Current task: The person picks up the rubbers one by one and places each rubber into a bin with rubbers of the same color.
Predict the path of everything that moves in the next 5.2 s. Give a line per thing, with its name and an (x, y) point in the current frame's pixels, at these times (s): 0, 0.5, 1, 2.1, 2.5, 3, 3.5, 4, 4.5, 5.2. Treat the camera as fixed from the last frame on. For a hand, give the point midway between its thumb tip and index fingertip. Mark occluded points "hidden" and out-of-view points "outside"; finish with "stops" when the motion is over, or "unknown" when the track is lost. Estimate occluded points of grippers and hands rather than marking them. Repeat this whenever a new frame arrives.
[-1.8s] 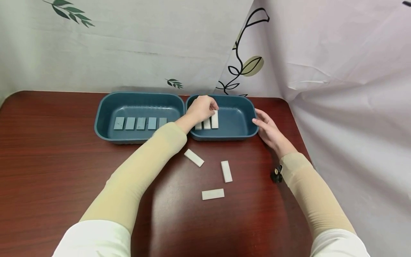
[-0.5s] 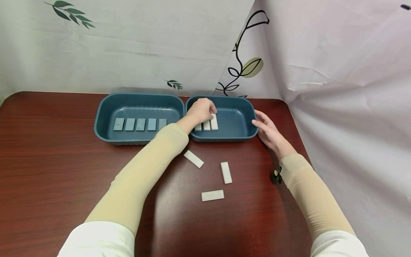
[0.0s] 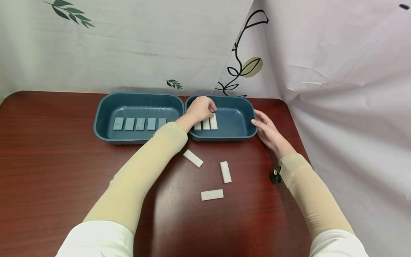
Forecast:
left hand: (212, 112) (218, 107) (218, 110) (203, 140) (195, 148) (191, 154) (190, 155) (188, 155) (187, 157) (186, 161)

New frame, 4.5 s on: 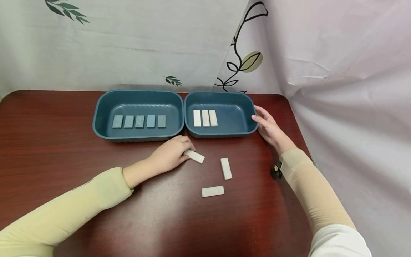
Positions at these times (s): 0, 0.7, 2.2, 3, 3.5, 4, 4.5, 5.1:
white rectangular eraser: (195, 156) (193, 158) (202, 160) (216, 143) (224, 129) (225, 119) (226, 111) (224, 111)
left hand: (187, 155) (186, 159) (196, 158) (213, 139) (220, 124) (223, 113) (225, 103) (222, 101)

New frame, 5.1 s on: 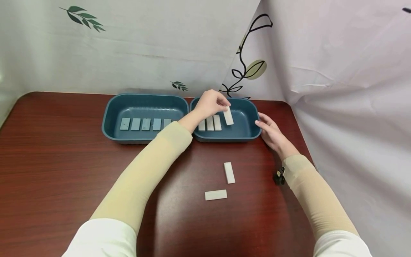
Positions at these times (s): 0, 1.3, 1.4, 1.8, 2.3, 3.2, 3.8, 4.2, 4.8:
left hand: (226, 106) (226, 109) (226, 110) (226, 112) (225, 113) (227, 119) (226, 119) (226, 119) (229, 113)

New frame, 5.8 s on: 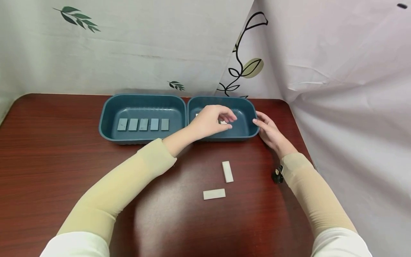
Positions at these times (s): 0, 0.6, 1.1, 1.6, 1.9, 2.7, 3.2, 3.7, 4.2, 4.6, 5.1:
left hand: (232, 124) (232, 142) (232, 154) (229, 162) (227, 163) (226, 167) (226, 168) (225, 170) (224, 167) stops

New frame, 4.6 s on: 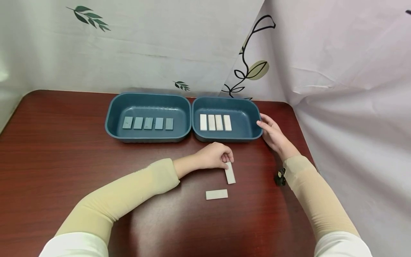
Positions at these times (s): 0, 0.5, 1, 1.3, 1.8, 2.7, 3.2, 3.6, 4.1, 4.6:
white rectangular eraser: (230, 173) (231, 173) (231, 170) (231, 170) (236, 162) (246, 132) (240, 122) (238, 122) stops
left hand: (228, 167) (229, 166) (230, 165) (231, 163) (237, 155) (247, 123) (241, 112) (238, 113) stops

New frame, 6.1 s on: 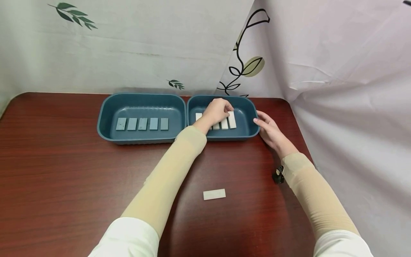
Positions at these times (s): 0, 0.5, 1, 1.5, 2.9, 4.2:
left hand: (229, 111) (229, 111) (229, 112) (229, 112) (235, 114) (221, 157)

